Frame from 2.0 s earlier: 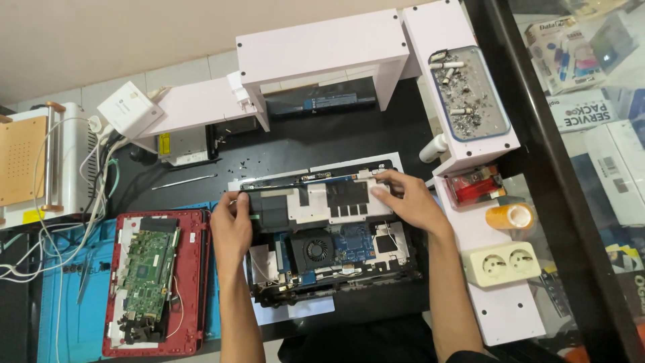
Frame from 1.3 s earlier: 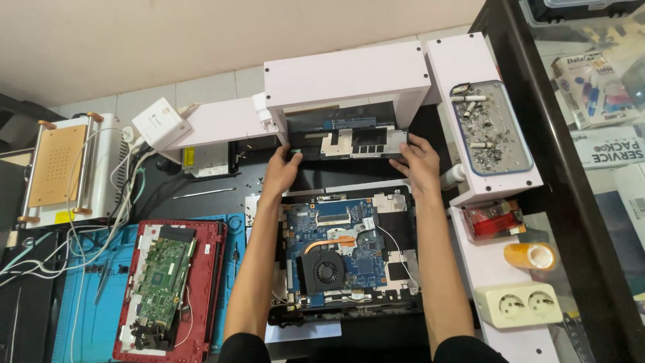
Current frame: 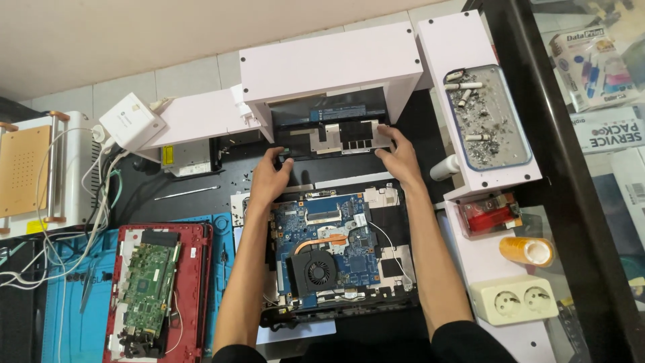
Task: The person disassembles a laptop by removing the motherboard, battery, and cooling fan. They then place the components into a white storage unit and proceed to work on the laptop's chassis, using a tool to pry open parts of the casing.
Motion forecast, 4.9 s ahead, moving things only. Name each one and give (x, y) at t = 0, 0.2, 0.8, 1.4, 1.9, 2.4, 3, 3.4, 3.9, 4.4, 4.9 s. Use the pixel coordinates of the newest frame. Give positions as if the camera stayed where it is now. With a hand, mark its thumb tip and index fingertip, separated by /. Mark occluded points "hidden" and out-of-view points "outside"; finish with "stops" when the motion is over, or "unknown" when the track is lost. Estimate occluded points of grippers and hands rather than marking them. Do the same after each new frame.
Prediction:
black and silver laptop cover panel: (333, 140) (333, 138) (334, 137) (333, 137) (332, 134) (339, 126) (349, 127) (350, 128) (349, 131) (354, 133) (355, 125)
long black laptop battery: (331, 114) (331, 114) (331, 114) (331, 114) (331, 114) (331, 114) (344, 103) (345, 102) (345, 109) (344, 119) (344, 115)
left hand: (290, 160)/(280, 148) (291, 158)/(282, 148) (296, 170)/(291, 157) (299, 171)/(293, 158) (300, 171)/(292, 157) (323, 134)/(321, 118) (345, 116)/(341, 83) (345, 111)/(343, 85) (345, 108)/(351, 89) (349, 128)/(354, 105) (352, 137)/(352, 98)
right hand: (378, 152)/(379, 127) (374, 150)/(373, 126) (384, 154)/(394, 141) (372, 165)/(377, 137) (368, 163)/(381, 133) (373, 163)/(374, 136) (376, 164)/(372, 140) (377, 163)/(372, 140) (376, 163)/(372, 140) (376, 162)/(380, 140) (377, 161)/(383, 147)

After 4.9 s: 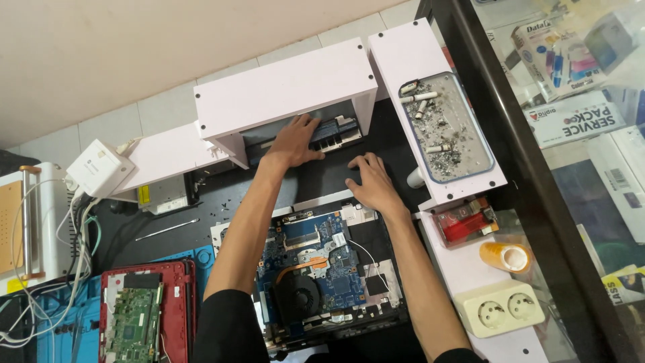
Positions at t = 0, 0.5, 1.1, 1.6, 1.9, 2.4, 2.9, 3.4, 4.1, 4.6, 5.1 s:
black and silver laptop cover panel: (324, 144) (321, 141) (295, 164) stops
long black laptop battery: (312, 135) (300, 134) (287, 151) stops
red laptop with green circuit board: (148, 318) (148, 318) (148, 318) (148, 318) (148, 318) (148, 318) (170, 339) (179, 339) (165, 357) (164, 349) (522, 212)
left hand: (322, 158)/(317, 119) (323, 160)/(320, 122) (222, 312)/(207, 292) (229, 323)/(218, 303) (190, 351)/(180, 334) outside outside outside outside outside (446, 121)/(424, 114)
right hand: (348, 182)/(353, 167) (351, 182)/(354, 167) (364, 240)/(384, 208) (374, 260)/(383, 234) (354, 278)/(363, 251) (125, 325)/(120, 298) (154, 304)/(156, 273) (152, 311)/(161, 275) (160, 301)/(168, 282) (220, 335)/(234, 267) outside

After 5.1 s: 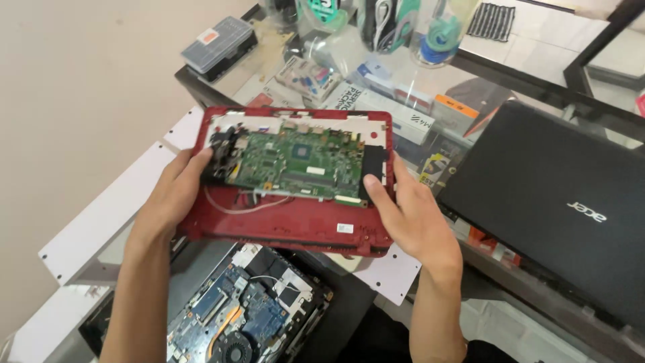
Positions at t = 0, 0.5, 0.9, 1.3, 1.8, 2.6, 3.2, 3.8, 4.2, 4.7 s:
red laptop with green circuit board: (290, 179) (387, 124) (393, 120) (392, 118) (387, 117) (313, 156) (198, 216) stops
black laptop chassis with foil lining: (242, 313) (242, 313) (242, 313) (242, 313) (242, 313) (242, 313) (246, 328) (245, 330) (240, 336) (241, 337)
left hand: (203, 152)/(209, 154) (330, 63)/(319, 76) (342, 60)/(326, 76) (341, 63)/(327, 76) (332, 69)/(320, 64) outside outside outside outside outside
right hand: (369, 177)/(374, 147) (435, 153)/(449, 145) (436, 155)/(450, 144) (437, 152)/(448, 152) (414, 161)/(455, 141) (297, 307)/(303, 268) (289, 281)/(301, 265) (286, 289)/(293, 269) stops

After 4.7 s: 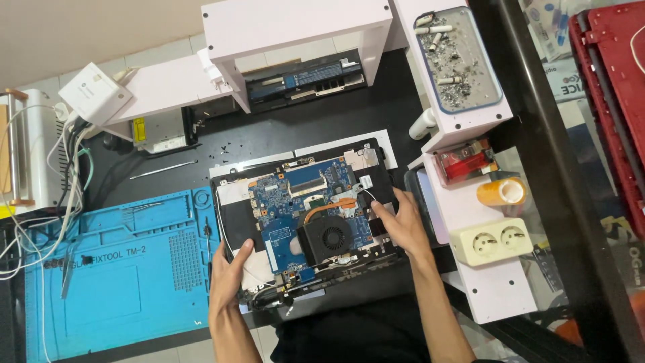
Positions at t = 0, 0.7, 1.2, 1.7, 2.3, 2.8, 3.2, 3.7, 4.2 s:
black laptop chassis with foil lining: (307, 219) (316, 221) (317, 221) (249, 228) (133, 285) (136, 286) (144, 285) (136, 287) (133, 278)
blue motherboard with cooling fan: (307, 212) (316, 216) (314, 215) (243, 221) (124, 281) (128, 283) (135, 284) (124, 286) (106, 291)
left hand: (250, 243)/(244, 229) (255, 252)/(233, 244) (247, 244)/(239, 232) (168, 289)/(173, 274) outside/(127, 362) outside/(130, 356) (144, 361)/(143, 358) outside (132, 358)/outside
right hand: (376, 204)/(389, 189) (373, 200)/(394, 186) (372, 203)/(378, 190) (284, 175)/(295, 158) (83, 223)/(113, 202) (83, 227)/(115, 208) (106, 227)/(120, 202) (117, 212)/(117, 202) (104, 237)/(77, 221)

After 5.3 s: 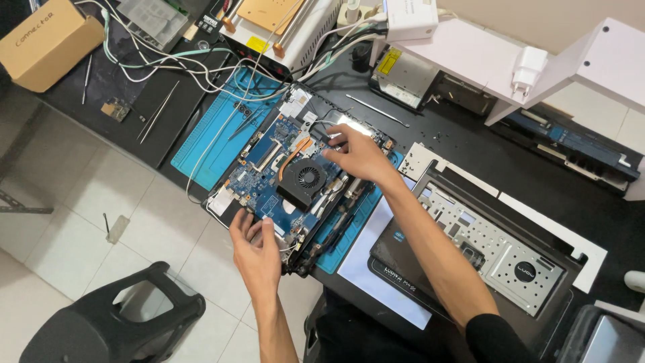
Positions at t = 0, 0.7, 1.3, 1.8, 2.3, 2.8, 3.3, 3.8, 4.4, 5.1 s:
black laptop chassis with foil lining: (294, 179) (294, 179) (294, 179) (294, 179) (294, 179) (294, 179) (294, 179) (294, 179) (289, 164) (282, 160)
blue motherboard with cooling fan: (284, 173) (295, 158) (491, 192) (568, 159) (557, 154) stops
left hand: (268, 219)/(242, 211) (270, 216)/(240, 204) (453, 203)/(442, 178) (529, 158)/(529, 138) (520, 150)/(524, 132) (471, 181)/(467, 163) (427, 204)/(417, 182) (261, 221)/(225, 207) (249, 226)/(249, 216) (245, 222)/(226, 222)
right hand: (327, 152)/(329, 130) (331, 170)/(352, 133) (503, 225)/(543, 219) (576, 191)/(614, 196) (566, 184)/(603, 190) (570, 249)/(607, 247) (529, 285)/(572, 272) (431, 174)/(448, 150) (332, 126)/(355, 113) (334, 128)/(358, 110)

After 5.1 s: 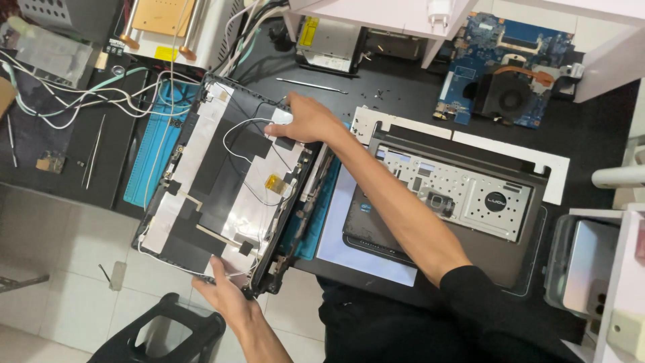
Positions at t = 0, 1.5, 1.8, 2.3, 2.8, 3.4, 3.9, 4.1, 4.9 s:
black laptop chassis with foil lining: (230, 184) (217, 175) (214, 178) (211, 177) (209, 182) (391, 194) (457, 207) (460, 207) (458, 201)
left hand: (214, 259)/(200, 263) (202, 249)/(196, 251) (200, 252)/(189, 261) (198, 257)/(189, 264) (191, 266)/(185, 264) (313, 207)/(299, 194) (392, 184)/(379, 171) (390, 185)/(373, 168) (394, 187)/(368, 166)
right hand: (267, 134)/(289, 104) (248, 121)/(257, 97) (248, 120)/(265, 103) (252, 125)/(269, 109) (248, 131)/(264, 103) (493, 208)/(508, 194) (543, 242)/(562, 241) (541, 242)/(570, 240) (522, 238)/(543, 228)

